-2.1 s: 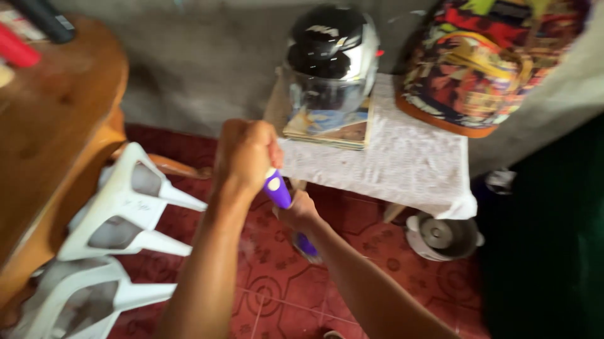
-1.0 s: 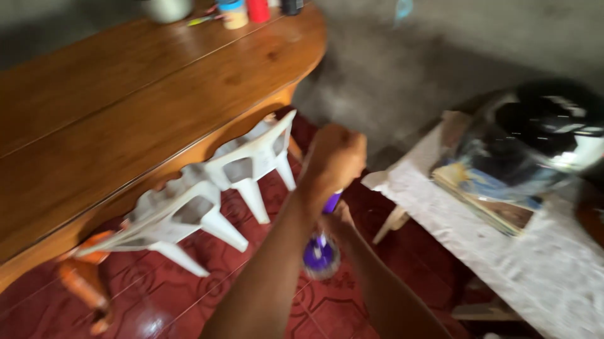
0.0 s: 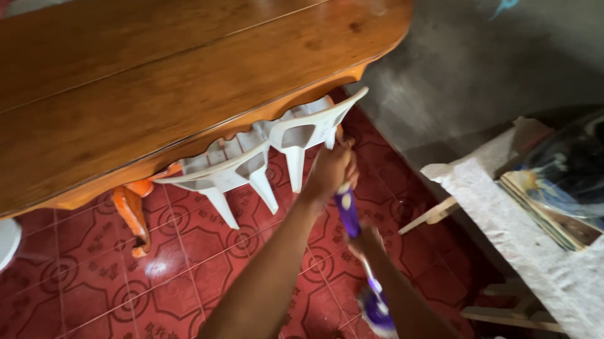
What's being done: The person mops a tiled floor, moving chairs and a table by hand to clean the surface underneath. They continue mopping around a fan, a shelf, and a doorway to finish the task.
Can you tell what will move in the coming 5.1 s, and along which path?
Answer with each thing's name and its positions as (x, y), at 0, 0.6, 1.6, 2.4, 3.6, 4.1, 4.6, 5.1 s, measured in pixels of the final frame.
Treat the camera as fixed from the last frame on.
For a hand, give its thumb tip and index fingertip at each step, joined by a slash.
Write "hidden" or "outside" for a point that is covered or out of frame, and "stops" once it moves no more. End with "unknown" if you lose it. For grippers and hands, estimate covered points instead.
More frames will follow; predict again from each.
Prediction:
purple spin mop: (351, 224) (325, 203) (312, 194) (288, 234) (219, 240) (205, 252) (224, 333) (167, 246)
left hand: (348, 143)/(358, 146) (344, 138)/(336, 161) (342, 142)/(334, 165) (281, 160)/(277, 179) (197, 168)/(186, 188) (171, 224)/(172, 237) (197, 274)/(189, 289) (121, 201)/(124, 226)
right hand: (347, 232)/(354, 234) (318, 213)/(321, 211) (293, 195)/(293, 181) (288, 240)/(294, 241) (233, 245)/(242, 245) (223, 244)/(225, 241) (234, 333)/(241, 329) (187, 238)/(196, 228)

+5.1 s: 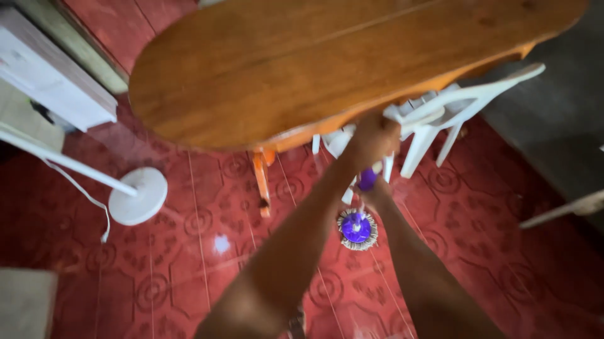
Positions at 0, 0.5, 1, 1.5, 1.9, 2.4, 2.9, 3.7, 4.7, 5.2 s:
purple spin mop: (366, 182) (363, 213) (317, 178) (308, 210) (318, 270) (277, 168) (277, 182) (248, 182) (222, 238) (191, 196)
left hand: (391, 123)/(389, 143) (371, 144)/(367, 156) (322, 105)/(315, 128) (323, 160)/(315, 181) (320, 209)/(313, 220) (282, 111)/(277, 131) (272, 118)/(266, 130) (242, 129)/(239, 152) (196, 176)/(185, 190) (157, 151)/(159, 173)
right hand: (352, 188)/(358, 181) (358, 228)/(364, 225) (315, 189)/(321, 191) (310, 217)/(313, 208) (319, 280)/(326, 280) (280, 181)/(287, 176) (284, 197)/(293, 197) (260, 191)/(266, 186) (242, 248)/(252, 248) (214, 200)/(221, 194)

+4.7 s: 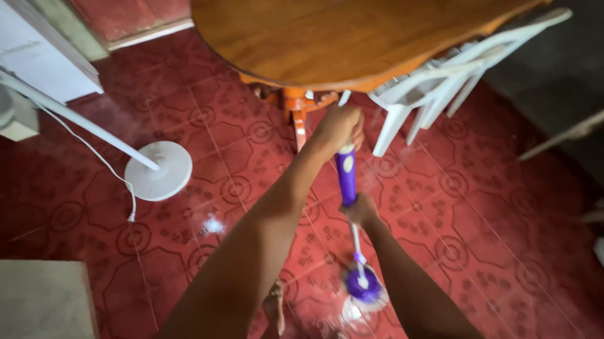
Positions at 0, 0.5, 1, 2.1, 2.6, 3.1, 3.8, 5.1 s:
purple spin mop: (348, 191) (314, 148) (338, 236) (313, 239) (254, 175) (242, 178) (234, 183) (165, 232)
left hand: (359, 113)/(351, 130) (345, 78)/(337, 107) (335, 172)/(330, 185) (299, 178)/(297, 194) (243, 99)/(238, 122) (232, 108)/(227, 127) (217, 107)/(214, 120) (103, 174)/(118, 193)
right hand: (342, 207)/(349, 207) (307, 159)/(311, 153) (339, 252)/(347, 253) (319, 252)/(327, 249) (263, 188)/(271, 187) (252, 191)/(259, 186) (246, 195)/(255, 195) (184, 233)/(179, 221)

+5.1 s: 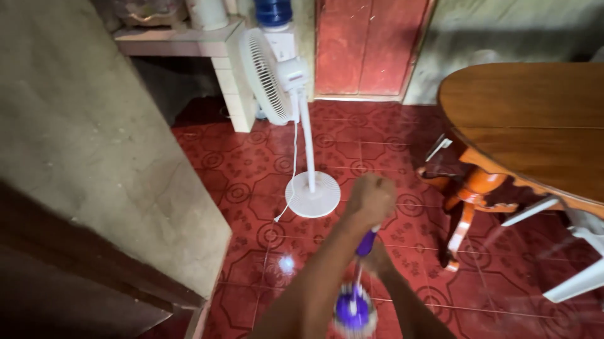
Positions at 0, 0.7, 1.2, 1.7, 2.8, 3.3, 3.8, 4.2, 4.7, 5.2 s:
purple spin mop: (365, 246) (314, 265) (296, 266) (261, 262) (200, 285) outside (208, 238) (184, 278) outside (228, 268)
left hand: (390, 182)/(389, 202) (325, 183)/(328, 203) (288, 183)/(291, 196) (240, 201)/(243, 208) (120, 279)/(145, 279) (107, 265)/(123, 273) (151, 209)/(170, 212) (106, 270)/(129, 274) (67, 283)/(91, 291) (155, 262)/(174, 259)
right hand: (352, 249)/(352, 236) (308, 282)/(310, 279) (290, 228)/(290, 218) (270, 279)/(264, 274) (222, 291)/(221, 285) outside/(159, 336) (226, 249)/(221, 248) (200, 283)/(204, 278) outside (245, 273)/(242, 272)

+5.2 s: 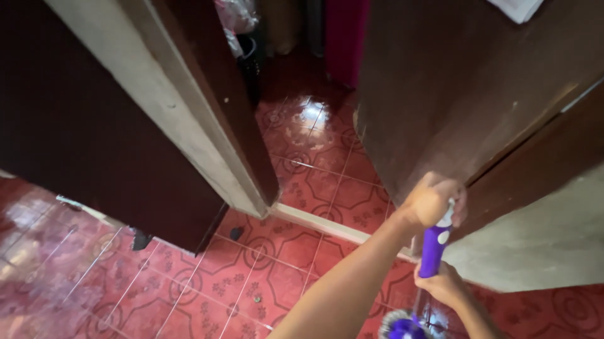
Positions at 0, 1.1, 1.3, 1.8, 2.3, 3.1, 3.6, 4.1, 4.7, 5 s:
purple spin mop: (430, 261) (301, 300) (333, 325) (189, 308) (280, 331) (203, 328) outside outside outside outside
left hand: (456, 192)/(458, 210) (282, 226)/(287, 248) (308, 255)/(313, 277) (134, 243)/(152, 264) (240, 263)/(247, 286) (164, 283)/(177, 301) (269, 334)/outside (149, 330)/outside outside (258, 326)/outside
right hand: (413, 273)/(415, 270) (307, 306)/(308, 303) (334, 332)/(335, 327) (208, 309)/(209, 306) (287, 331)/(293, 329) (217, 318)/(219, 314) outside outside outside outside

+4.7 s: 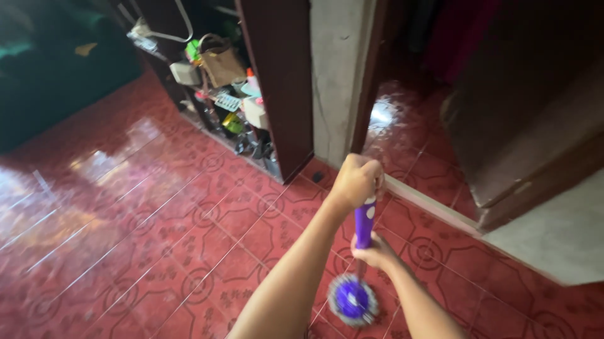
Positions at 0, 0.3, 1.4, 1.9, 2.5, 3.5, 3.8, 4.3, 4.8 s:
purple spin mop: (363, 234) (396, 241) (411, 160) (385, 104) (432, 101) (435, 89) (414, 105) (358, 87) (380, 129)
left hand: (378, 169)/(376, 185) (414, 177)/(410, 193) (420, 104)/(419, 119) (392, 45)/(395, 58) (448, 43)/(451, 51) (454, 28)/(453, 39) (418, 50)/(418, 59) (372, 30)/(373, 43) (369, 71)/(373, 79)
right hand: (353, 250)/(353, 247) (385, 258)/(386, 257) (403, 177)/(407, 180) (376, 127)/(378, 127) (419, 132)/(420, 131) (417, 117)/(419, 118) (403, 132)/(403, 129) (344, 111)/(344, 111) (376, 161)/(376, 158)

